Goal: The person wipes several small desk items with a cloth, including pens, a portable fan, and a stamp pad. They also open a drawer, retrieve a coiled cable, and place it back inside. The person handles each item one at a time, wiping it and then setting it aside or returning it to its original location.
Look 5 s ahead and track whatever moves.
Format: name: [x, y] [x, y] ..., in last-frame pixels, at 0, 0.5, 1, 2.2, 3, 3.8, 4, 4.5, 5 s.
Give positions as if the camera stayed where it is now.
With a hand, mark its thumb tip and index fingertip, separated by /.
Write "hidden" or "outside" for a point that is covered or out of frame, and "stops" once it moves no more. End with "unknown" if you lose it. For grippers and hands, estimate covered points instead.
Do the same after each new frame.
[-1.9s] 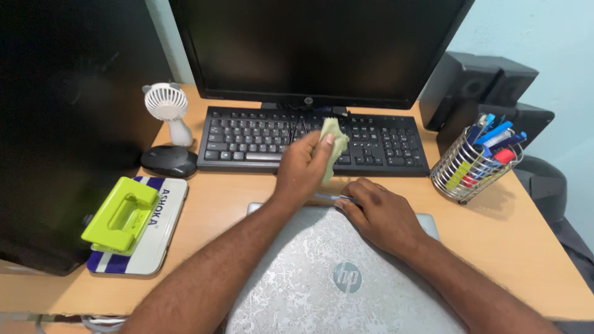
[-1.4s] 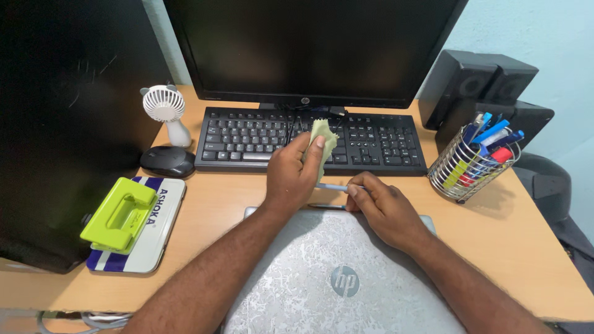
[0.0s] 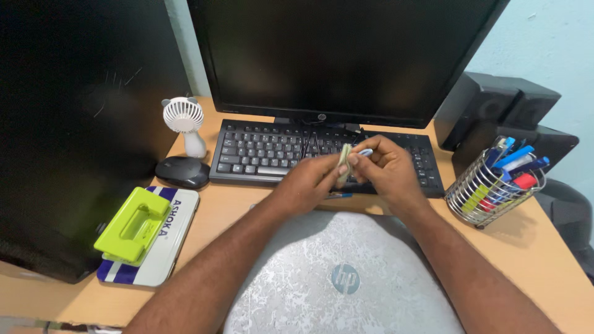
pale green cloth: [344, 161] [348, 167] [356, 174] [315, 154] [314, 142] [344, 175] [342, 173] [340, 170] [333, 163]
pale blue-grey pen: [362, 153] [369, 153] [376, 144] [323, 174] [304, 201] [363, 164] [378, 146] [577, 125] [506, 152]
left hand: [347, 167]/[352, 166] [342, 173]/[358, 154] [349, 174]/[357, 173] [302, 129]/[334, 151] [314, 132]/[332, 154] [348, 164]/[358, 186] [343, 156]/[355, 182] [342, 157]/[350, 177] [332, 148]/[344, 170]
right hand: [352, 156]/[353, 152] [365, 151]/[366, 151] [386, 140]/[379, 136] [323, 199]/[322, 203] [355, 157]/[345, 168] [376, 151]/[368, 146] [387, 139]/[380, 127] outside [508, 148]/[515, 151]

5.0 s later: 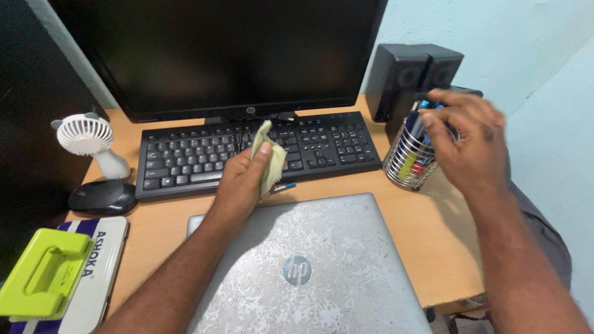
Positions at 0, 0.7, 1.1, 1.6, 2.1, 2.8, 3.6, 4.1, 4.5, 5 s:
pale green cloth: [270, 160] [254, 144] [241, 154] [273, 170] [265, 158] [285, 173] [270, 165] [269, 162] [284, 157] [273, 160]
pale blue-grey pen: [422, 121] [402, 123] stops
thin pen with blue cap: [281, 188] [258, 196] [272, 191] [280, 171] [282, 149] [283, 148] [285, 147] hidden hidden hidden
left hand: [265, 145]/[283, 165] [249, 141]/[263, 146] [246, 143]/[245, 141] [260, 151]/[286, 156] [277, 154]/[283, 173] [284, 167]/[296, 171] [264, 149]/[285, 155] [272, 166]/[266, 130] [274, 160]/[285, 151] [265, 153]/[273, 135]
right hand: [422, 116]/[429, 118] [271, 203]/[271, 194] [286, 192]/[287, 184] [277, 166]/[281, 160] [289, 151]/[284, 144] [290, 154]/[289, 156] [296, 144]/[289, 145] [283, 159]/[276, 150] [294, 145]/[292, 144] [281, 162]/[277, 160]

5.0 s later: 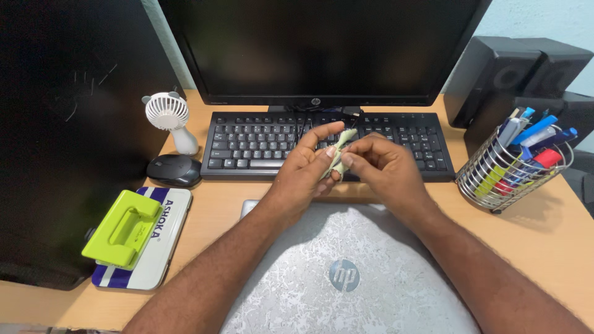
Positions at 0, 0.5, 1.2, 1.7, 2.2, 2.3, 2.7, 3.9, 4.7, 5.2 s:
pale green cloth: [340, 155] [349, 160] [352, 168] [351, 170] [351, 169] [352, 169] [354, 168] [345, 173] [382, 92] [325, 133]
thin pen with blue cap: hidden [358, 146] [542, 125] hidden hidden hidden hidden hidden hidden hidden
metal wire pen holder with pens: [505, 171] [505, 171] [505, 171] [499, 174] [534, 183] [557, 188] [540, 185] stops
white portable fan: [171, 119] [171, 119] [171, 119] [171, 119] [171, 119] [171, 119] [171, 119] [169, 112] [334, 142] [331, 167]
left hand: [333, 147]/[342, 129] [345, 157]/[357, 159] [351, 158]/[353, 178] [349, 162]/[353, 179] [353, 159]/[353, 180] [352, 161]/[353, 179] [349, 157]/[351, 176] [191, 120]/[153, 99] [342, 155]/[341, 78] [313, 153]/[328, 94]
right hand: [348, 158]/[344, 156] [365, 140]/[360, 139] [572, 111]/outside [494, 161]/[537, 122] [534, 188]/outside [550, 193]/outside [537, 196]/[584, 159] [341, 165]/[336, 161] [370, 103]/[368, 94] [346, 144]/[331, 138]

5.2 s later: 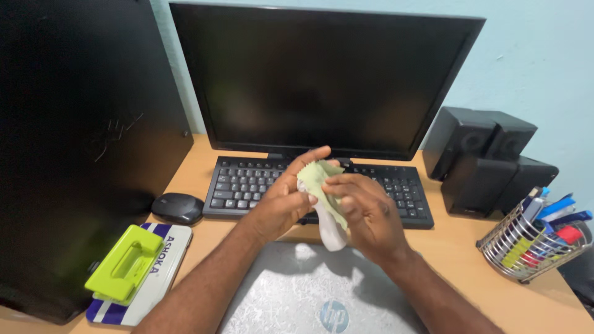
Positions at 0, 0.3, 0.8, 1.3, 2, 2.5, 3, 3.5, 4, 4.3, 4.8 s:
pale green cloth: [322, 184] [323, 188] [328, 186] [321, 174] [327, 194] [295, 152] [317, 192] [322, 178] [321, 186] [316, 181] [338, 197]
white portable fan: [326, 218] [334, 219] [314, 178] [318, 196] [309, 192] [321, 184] [332, 168] [348, 165] [348, 168] [344, 175] [344, 184]
left hand: [311, 201]/[326, 149] [318, 203]/[330, 145] [328, 186]/[326, 144] [312, 170]/[313, 141] [320, 186]/[317, 170] [277, 145]/[287, 147] [309, 166]/[326, 178] [310, 162]/[326, 152] [311, 168]/[330, 170] [297, 173]/[326, 166] [331, 194]/[331, 184]
right hand: [340, 195]/[327, 188] [337, 192]/[330, 161] [316, 207]/[329, 155] [312, 214]/[336, 165] [318, 215]/[335, 157] [326, 203]/[340, 155] [337, 182]/[344, 148] [345, 179]/[350, 156] [343, 179]/[349, 158] [333, 188]/[356, 147] [339, 181]/[356, 157]

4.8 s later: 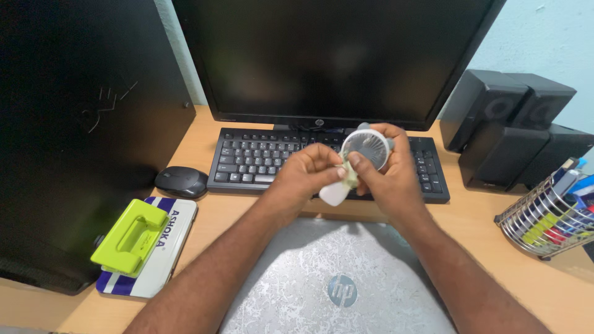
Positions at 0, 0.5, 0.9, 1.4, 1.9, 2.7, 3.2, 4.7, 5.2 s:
pale green cloth: [349, 173] [327, 202] [335, 193] [335, 186] [312, 159] [333, 152] [335, 161] [321, 166] [325, 162]
white portable fan: [359, 159] [352, 180] [355, 174] [375, 158] [379, 165] [361, 186] [363, 186] [357, 203] [358, 195]
left hand: [342, 170]/[342, 160] [348, 206]/[351, 217] [354, 206]/[356, 200] [359, 189]/[364, 180] [304, 128]/[334, 161] [339, 156]/[326, 119] [325, 146]/[331, 143] [312, 141]/[321, 153] [314, 149]/[319, 148]
right hand: [352, 156]/[370, 130] [346, 185]/[347, 150] [351, 175]/[352, 143] [379, 146]/[380, 128] [383, 143]/[375, 136] [359, 163]/[342, 144] [362, 162]/[343, 147] [348, 175]/[331, 149] [353, 165]/[344, 137]

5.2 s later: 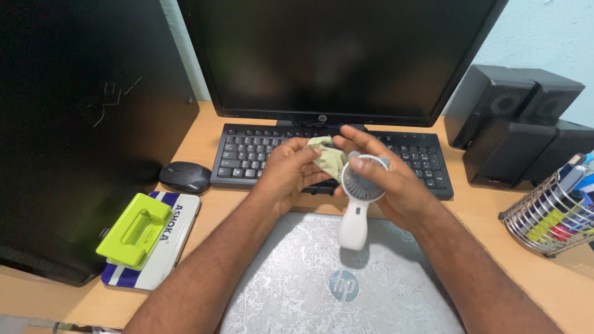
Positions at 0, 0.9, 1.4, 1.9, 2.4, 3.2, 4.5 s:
pale green cloth: [328, 158] [364, 155] [297, 124] [319, 129] [342, 153] [324, 153] [329, 157]
white portable fan: [361, 191] [355, 185] [324, 153] [337, 164] [344, 181] [344, 176] [353, 173]
left hand: [317, 145]/[321, 144] [360, 188]/[359, 130] [341, 150]/[330, 133] [349, 160]/[342, 138] [346, 155]/[336, 128] [338, 161]/[330, 144] [343, 179]/[337, 139]
right hand: [356, 160]/[347, 133] [394, 132]/[352, 133] [334, 180]/[323, 155] [332, 204]/[325, 193] [331, 191]/[335, 180] [335, 185]/[348, 165] [338, 181]/[348, 160]

